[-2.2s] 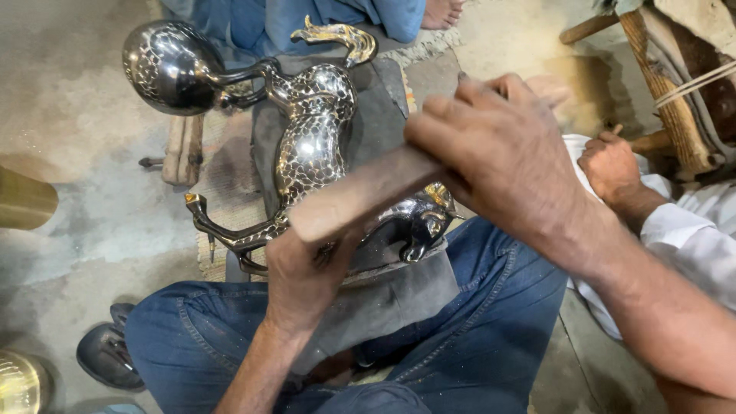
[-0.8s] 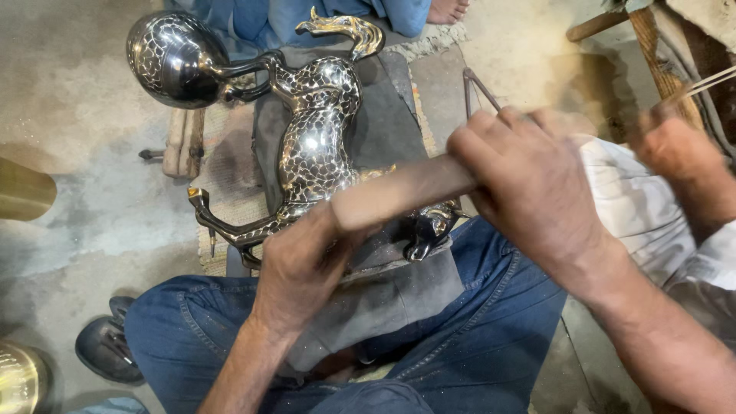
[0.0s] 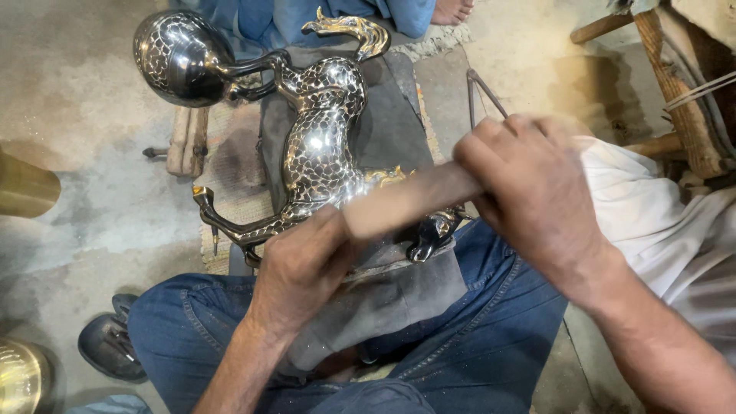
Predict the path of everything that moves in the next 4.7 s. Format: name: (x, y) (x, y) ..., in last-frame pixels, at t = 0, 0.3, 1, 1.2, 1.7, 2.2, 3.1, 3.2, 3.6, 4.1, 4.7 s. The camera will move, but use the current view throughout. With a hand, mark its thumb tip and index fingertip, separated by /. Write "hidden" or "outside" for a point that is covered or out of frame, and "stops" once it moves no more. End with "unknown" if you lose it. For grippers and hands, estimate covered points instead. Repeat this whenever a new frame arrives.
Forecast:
black and gold metal horse statue: (319, 149) (319, 149) (319, 149) (319, 149) (318, 141) (352, 107) (355, 137) (361, 142) stops
wooden mallet stick: (460, 182) (464, 179) (549, 180) (520, 226) (467, 234) (498, 77) (472, 76) (483, 79) (503, 145) (542, 151) (592, 134)
small metal chisel: hidden hidden hidden (250, 16) outside (243, 53) (223, 151) (233, 159) (405, 157) (408, 163) (417, 174)
left hand: (354, 241)/(354, 212) (363, 242)/(364, 218) (317, 177)/(310, 154) (238, 35)/(237, 18) (258, 12)/(241, 12) (216, 65)/(196, 67) (231, 172)/(212, 168) (237, 167)/(223, 155) (428, 168)/(418, 135) (442, 166)/(422, 132) (445, 165)/(427, 134)
right hand: (468, 185)/(467, 154) (471, 175)/(472, 149) (502, 191)/(517, 153) (470, 233)/(502, 202) (426, 251)/(457, 195) (455, 89)/(488, 59) (442, 82)/(470, 65) (456, 87)/(485, 68) (478, 163)/(499, 148) (542, 183)/(546, 107) (588, 156)/(590, 81)

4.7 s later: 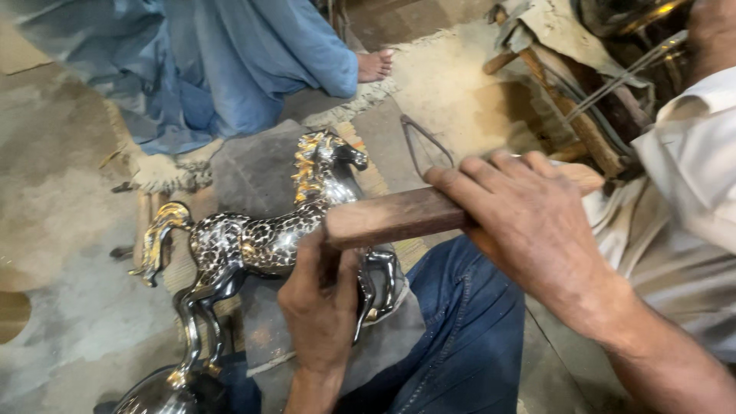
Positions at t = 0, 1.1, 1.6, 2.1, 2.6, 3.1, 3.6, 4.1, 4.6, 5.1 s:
wooden mallet stick: (454, 207) (447, 192) (445, 195) (456, 194) (452, 197) (450, 189) (453, 200) (449, 203) (436, 194) (434, 195)
small metal chisel: (330, 262) (345, 251) (345, 251) (346, 256) (344, 259) (348, 251) (343, 265) (344, 269) (344, 254) (348, 251)
left hand: (352, 250)/(331, 228) (365, 249)/(347, 224) (365, 252)/(351, 228) (367, 252)/(349, 230) (370, 255)/(350, 235) (367, 255)/(351, 232) (367, 259)/(346, 236) (365, 259)/(347, 234) (363, 259)/(343, 233) (368, 261)/(349, 238)
right hand: (461, 221)/(437, 172) (446, 202)/(456, 180) (463, 202)/(457, 180) (453, 205)/(453, 176) (447, 202)/(448, 180) (460, 201)/(451, 181) (450, 199)/(446, 176) (447, 203)/(440, 174) (444, 198)/(444, 180) (449, 212)/(442, 182)

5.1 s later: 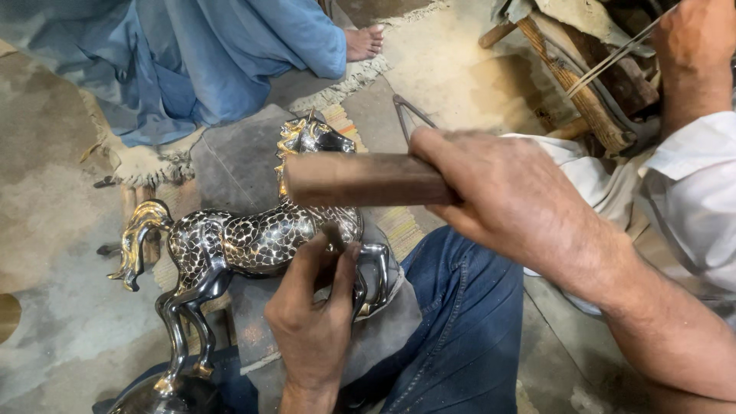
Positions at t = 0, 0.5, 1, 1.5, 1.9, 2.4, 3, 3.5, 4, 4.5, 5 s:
wooden mallet stick: (420, 181) (438, 196) (438, 198) (416, 189) (413, 196) (438, 198) (428, 200) (441, 198) (440, 196) (448, 202) (452, 200)
small metal chisel: (330, 244) (331, 268) (330, 273) (333, 257) (333, 258) (334, 275) (345, 268) (340, 263) (341, 268) (343, 280) (343, 273)
left hand: (352, 253)/(331, 230) (354, 259)/(338, 239) (353, 259)/(334, 240) (355, 265)/(335, 241) (351, 262)/(331, 240) (355, 269)/(336, 241) (364, 267)/(344, 250) (357, 265)/(339, 239) (362, 266)/(343, 245) (365, 270)/(348, 248) (362, 269)/(343, 244)
right hand: (437, 199)/(427, 166) (443, 197)/(429, 173) (446, 204)/(429, 174) (434, 208)/(423, 168) (426, 204)/(419, 169) (442, 208)/(426, 171) (433, 204)/(432, 179) (447, 200)/(432, 172) (435, 197)/(437, 173) (446, 203)/(436, 174) (450, 205)/(441, 176)

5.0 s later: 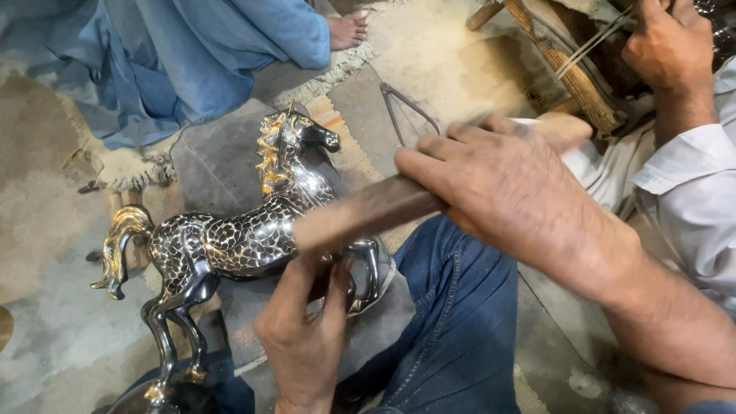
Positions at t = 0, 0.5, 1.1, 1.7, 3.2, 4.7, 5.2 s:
wooden mallet stick: (431, 190) (424, 185) (416, 192) (426, 192) (457, 228) (467, 249) (469, 249)
small metal chisel: (324, 269) (327, 263) (332, 260) (334, 259) (360, 270) hidden hidden
left hand: (345, 263)/(323, 240) (345, 264)/(325, 242) (343, 269)/(326, 242) (351, 273)/(331, 248) (362, 291)/(347, 262) (363, 296)/(359, 260) (362, 298)/(354, 272)
right hand: (430, 195)/(419, 166) (422, 188)/(416, 165) (420, 195)/(424, 182) (434, 209)/(429, 181) (463, 243)/(456, 204) (479, 258)/(470, 220) (478, 253)/(465, 218)

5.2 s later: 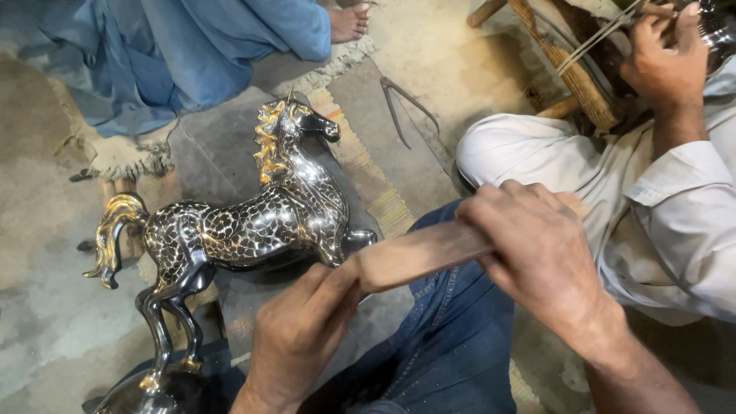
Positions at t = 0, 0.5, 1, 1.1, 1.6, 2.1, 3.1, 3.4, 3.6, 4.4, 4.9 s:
black and gold metal horse statue: (241, 233) (241, 233) (241, 233) (241, 233) (241, 233) (241, 233) (241, 233) (241, 233) (241, 233) (227, 238) (225, 230)
wooden mallet stick: (469, 239) (477, 230) (484, 227) (469, 241) (465, 245) (470, 248) (464, 250) (475, 247) (455, 251) (369, 271) (359, 247)
small metal chisel: hidden (369, 269) (375, 275) (374, 275) (369, 275) (365, 274) (364, 285) (357, 285) hidden hidden hidden
left hand: (362, 287)/(355, 260) (365, 292)/(356, 259) (367, 296)/(362, 263) (362, 291)/(357, 268) (355, 296)/(354, 263) (362, 297)/(357, 259) (355, 307)/(355, 270) (349, 308)/(352, 267) (352, 307)/(348, 275) (222, 294)/(222, 277) (129, 304)/(134, 304)
right hand: (478, 244)/(467, 208) (477, 241)/(469, 209) (483, 247)/(464, 209) (483, 249)/(468, 212) (479, 250)/(464, 213) (473, 252)/(465, 214) (474, 250)/(459, 215) (458, 240)/(462, 218) (473, 258)/(459, 222) (340, 294)/(354, 245) (325, 269)/(336, 224)

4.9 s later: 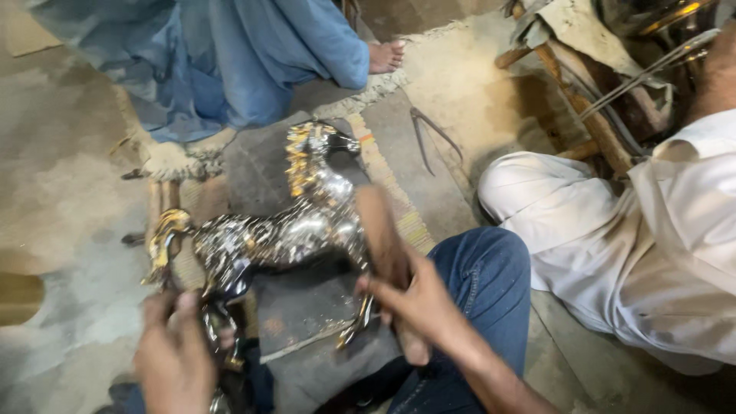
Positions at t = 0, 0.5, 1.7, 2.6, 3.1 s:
black and gold metal horse statue: (278, 241) (296, 221) (300, 249) (261, 288) (265, 292)
wooden mallet stick: (391, 267) (413, 242) (408, 240) (380, 260) (416, 251)
small metal chisel: hidden hidden (331, 305) (224, 379) (333, 293)
left hand: (189, 298)/(190, 298) (236, 292)/(209, 274) (333, 322)/(332, 299) (187, 351)/(206, 334) (340, 312)/(338, 292)
right hand: (361, 283)/(371, 244) (385, 255)/(388, 234) (391, 272)/(379, 225) (363, 292)/(354, 247) (394, 278)/(406, 251)

